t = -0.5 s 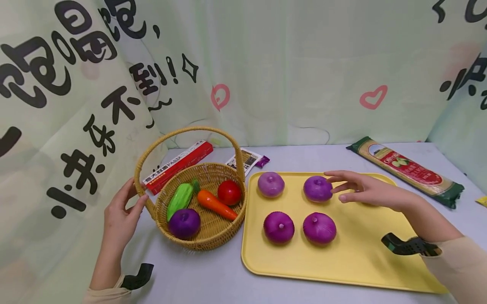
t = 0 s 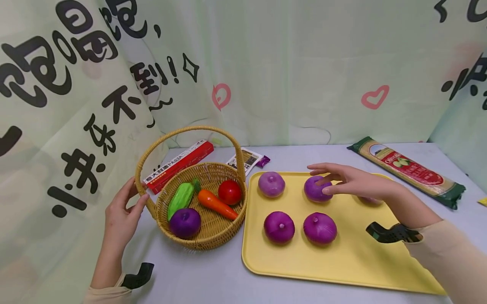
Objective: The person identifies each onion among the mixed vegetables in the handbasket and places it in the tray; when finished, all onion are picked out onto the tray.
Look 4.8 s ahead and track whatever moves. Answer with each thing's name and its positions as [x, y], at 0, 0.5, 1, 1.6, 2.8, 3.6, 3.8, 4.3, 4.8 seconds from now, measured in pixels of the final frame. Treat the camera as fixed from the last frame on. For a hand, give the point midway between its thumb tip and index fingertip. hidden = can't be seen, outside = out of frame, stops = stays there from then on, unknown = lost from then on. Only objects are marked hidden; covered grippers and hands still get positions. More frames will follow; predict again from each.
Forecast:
right hand: [321, 179] [296, 179] [266, 185] [232, 188] [201, 186] [187, 203] [188, 207] [192, 215] [193, 218]

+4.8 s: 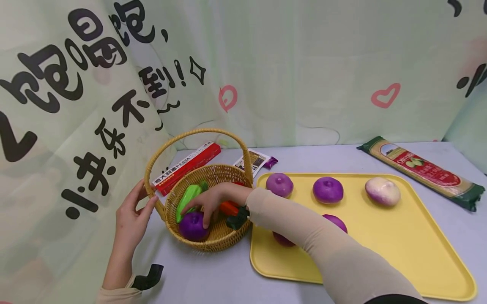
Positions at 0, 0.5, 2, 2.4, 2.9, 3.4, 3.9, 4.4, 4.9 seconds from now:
dark violet onion: [195, 226] [195, 226] [201, 202] [216, 194] [230, 193] [247, 188] [275, 192] [299, 193] [318, 192]
right hand: [201, 220] [202, 222] [209, 197] [224, 189] [237, 189] [255, 184] [281, 189] [305, 191] [324, 189]

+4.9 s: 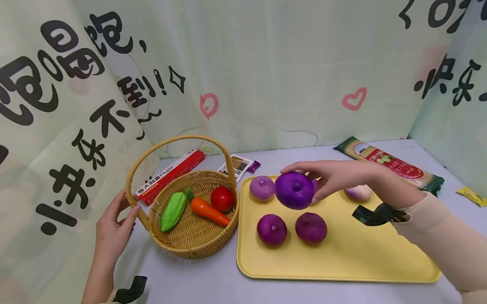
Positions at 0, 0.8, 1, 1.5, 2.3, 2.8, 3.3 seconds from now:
dark violet onion: [294, 190] [315, 188] [321, 188] [339, 188] [359, 207] [363, 224] [365, 226]
right hand: [301, 187] [322, 185] [328, 185] [347, 184] [367, 200] [369, 215] [371, 218]

